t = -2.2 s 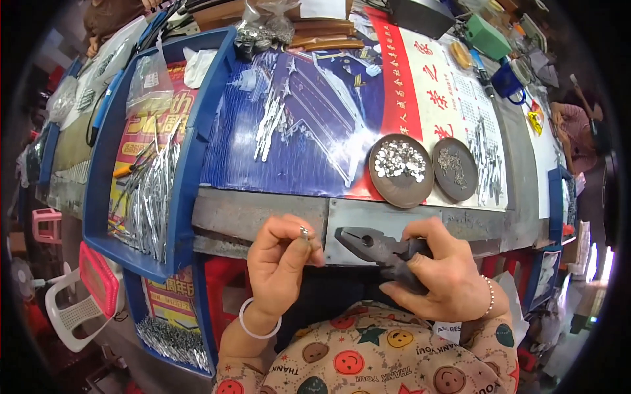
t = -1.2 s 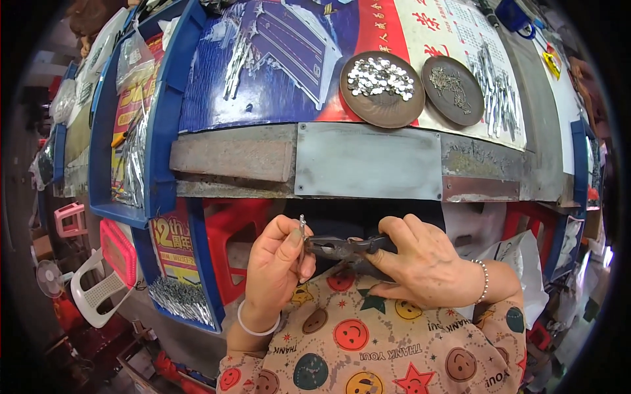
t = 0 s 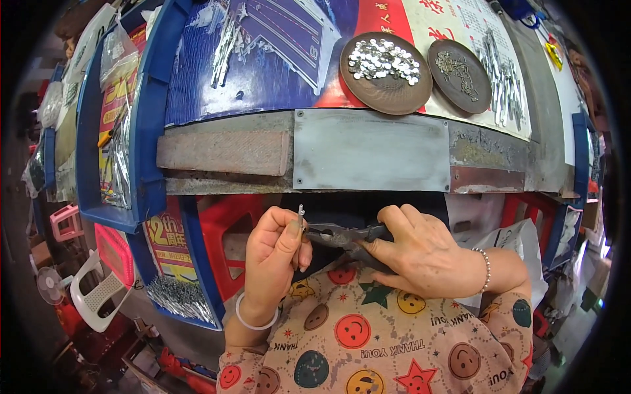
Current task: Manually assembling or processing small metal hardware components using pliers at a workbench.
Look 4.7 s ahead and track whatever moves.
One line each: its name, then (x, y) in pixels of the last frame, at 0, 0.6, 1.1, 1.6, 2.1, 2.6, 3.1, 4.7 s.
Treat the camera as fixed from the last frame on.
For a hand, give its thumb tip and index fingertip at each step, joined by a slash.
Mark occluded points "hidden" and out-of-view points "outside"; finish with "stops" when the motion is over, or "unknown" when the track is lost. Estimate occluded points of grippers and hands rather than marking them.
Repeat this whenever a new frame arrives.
black-handled pliers: (355, 236) (354, 236) (354, 238) (365, 250) (338, 257) (321, 265) (260, 284) (342, 249)
slim silver metal piece: (301, 223) (301, 220) (304, 220) (257, 222) (196, 259) (202, 259) hidden hidden
left hand: (294, 223)/(298, 228) (294, 219)/(299, 224) (299, 220)/(301, 225) (249, 233)/(254, 236) (190, 256)/(190, 259) (200, 260)/(197, 260) (269, 283)/(275, 261) (388, 270)/(375, 221)
right hand: (383, 279)/(368, 244) (386, 271)/(374, 243) (391, 272)/(381, 248) (383, 295)/(378, 271) (361, 285)/(360, 269) (346, 292)/(347, 275) (298, 309)/(287, 289) (349, 264)/(360, 247)

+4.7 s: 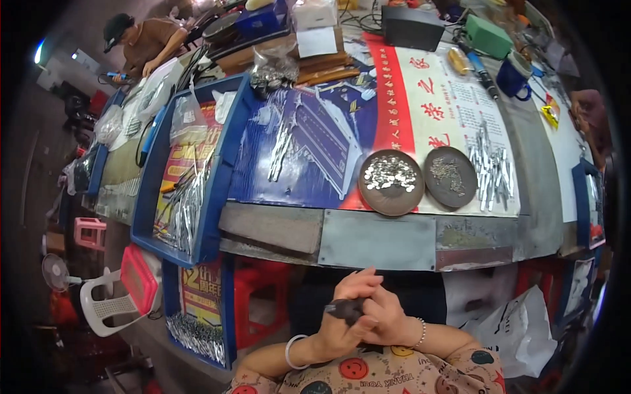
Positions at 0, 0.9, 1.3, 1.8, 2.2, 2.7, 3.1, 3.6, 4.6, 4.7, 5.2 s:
black-handled pliers: (347, 309) (379, 298) (370, 304) (376, 297) (372, 271) (379, 275) (340, 250) (365, 299) (368, 299) (369, 300) (367, 311)
slim silver metal piece: hidden (272, 143) (256, 145) (293, 226) (313, 230) (309, 241) (307, 259) (305, 279) (333, 285) stops
left hand: (374, 320)/(370, 289) (268, 137)/(267, 132) (256, 144)/(256, 134) (292, 230)/(292, 214) (310, 237)/(308, 228) (310, 244)/(307, 235) (307, 243)/(305, 237) (299, 278)/(305, 279) (329, 284)/(331, 287) stops
right hand: (351, 321)/(360, 308) (373, 322)/(370, 313) (368, 328)/(364, 319) (362, 323)/(361, 314) (357, 296)/(366, 287) (359, 276)/(362, 261) (355, 280)/(366, 267) (374, 328)/(376, 304) (390, 330)/(389, 306) (391, 329)/(389, 307) (383, 350)/(381, 334)

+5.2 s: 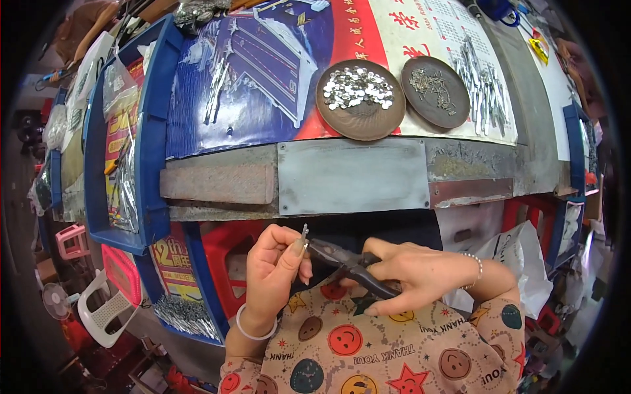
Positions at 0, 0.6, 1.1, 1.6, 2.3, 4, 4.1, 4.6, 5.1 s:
black-handled pliers: (353, 265) (352, 250) (349, 253) (348, 265) (340, 270) (313, 286) (309, 294) (312, 287) (332, 287)
slim silver metal piece: (304, 241) (305, 240) (306, 239) (304, 239) hidden (205, 261) hidden hidden hidden
right hand: (379, 314)/(375, 291) (377, 285)/(374, 260) (378, 279)/(381, 264) (373, 308)/(364, 292) (359, 309)/(352, 291) (328, 318)/(325, 309) (329, 318)/(325, 310) (325, 318)/(328, 307) (339, 321)/(340, 310)

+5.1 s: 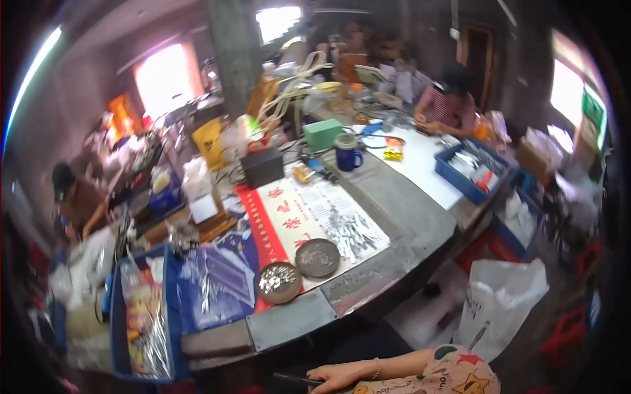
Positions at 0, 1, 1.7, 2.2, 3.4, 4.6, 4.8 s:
black-handled pliers: (299, 380) hidden (323, 352) hidden (315, 358) (308, 368) (294, 368)
left hand: outside (533, 317)/(532, 298) (283, 373)/(271, 375) (294, 359)/(283, 362) (294, 379)/(284, 367) outside/(305, 378) (313, 392)/(305, 376)
right hand: outside outside (339, 371)/(343, 363) (331, 381)/(334, 373) (336, 380)/(333, 373) (318, 388)/(321, 383) (306, 388)/(308, 384)

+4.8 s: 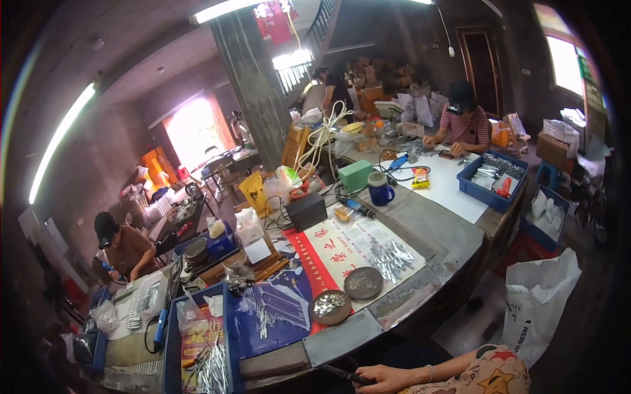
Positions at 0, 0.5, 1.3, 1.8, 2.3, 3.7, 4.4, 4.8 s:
black-handled pliers: (349, 375) (360, 324) (365, 328) (350, 327) (351, 329) (361, 333) (358, 327) (360, 342)
left hand: outside/(358, 387) outside/(355, 387) (257, 327)/(255, 323) (253, 324)/(248, 319) (283, 354)/(283, 348) (355, 367)/(358, 365) (360, 368)/(362, 367) (358, 376)/(360, 375)
right hand: (360, 391)/(361, 389) (361, 343)/(353, 334) (365, 342)/(356, 336) (356, 340)/(351, 339) (356, 342)/(355, 341) (363, 346)/(360, 343) (361, 343)/(359, 344) (365, 359)/(363, 360)

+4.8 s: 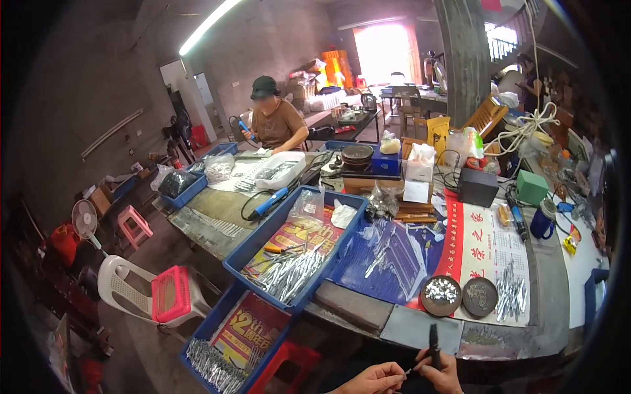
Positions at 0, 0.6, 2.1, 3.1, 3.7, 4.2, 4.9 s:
black-handled pliers: (435, 349) (407, 363) (423, 322) (413, 344) (397, 366) (396, 367) (393, 376)
slim silver metal piece: (405, 373) (402, 376) (390, 311) (376, 315) (372, 347) (376, 347) (375, 352)
left hand: (402, 377)/(404, 378) (400, 379)/(401, 380) (389, 313)/(389, 308) (373, 316)/(377, 317) (369, 344)/(373, 348) (373, 345)/(375, 349) (372, 351)/(372, 354)
right hand: (422, 367)/(420, 366) (401, 383)/(398, 379) (416, 335)/(423, 326) (414, 359)/(425, 351) (405, 387)/(409, 373) (407, 390)/(410, 371) outside/(400, 391)

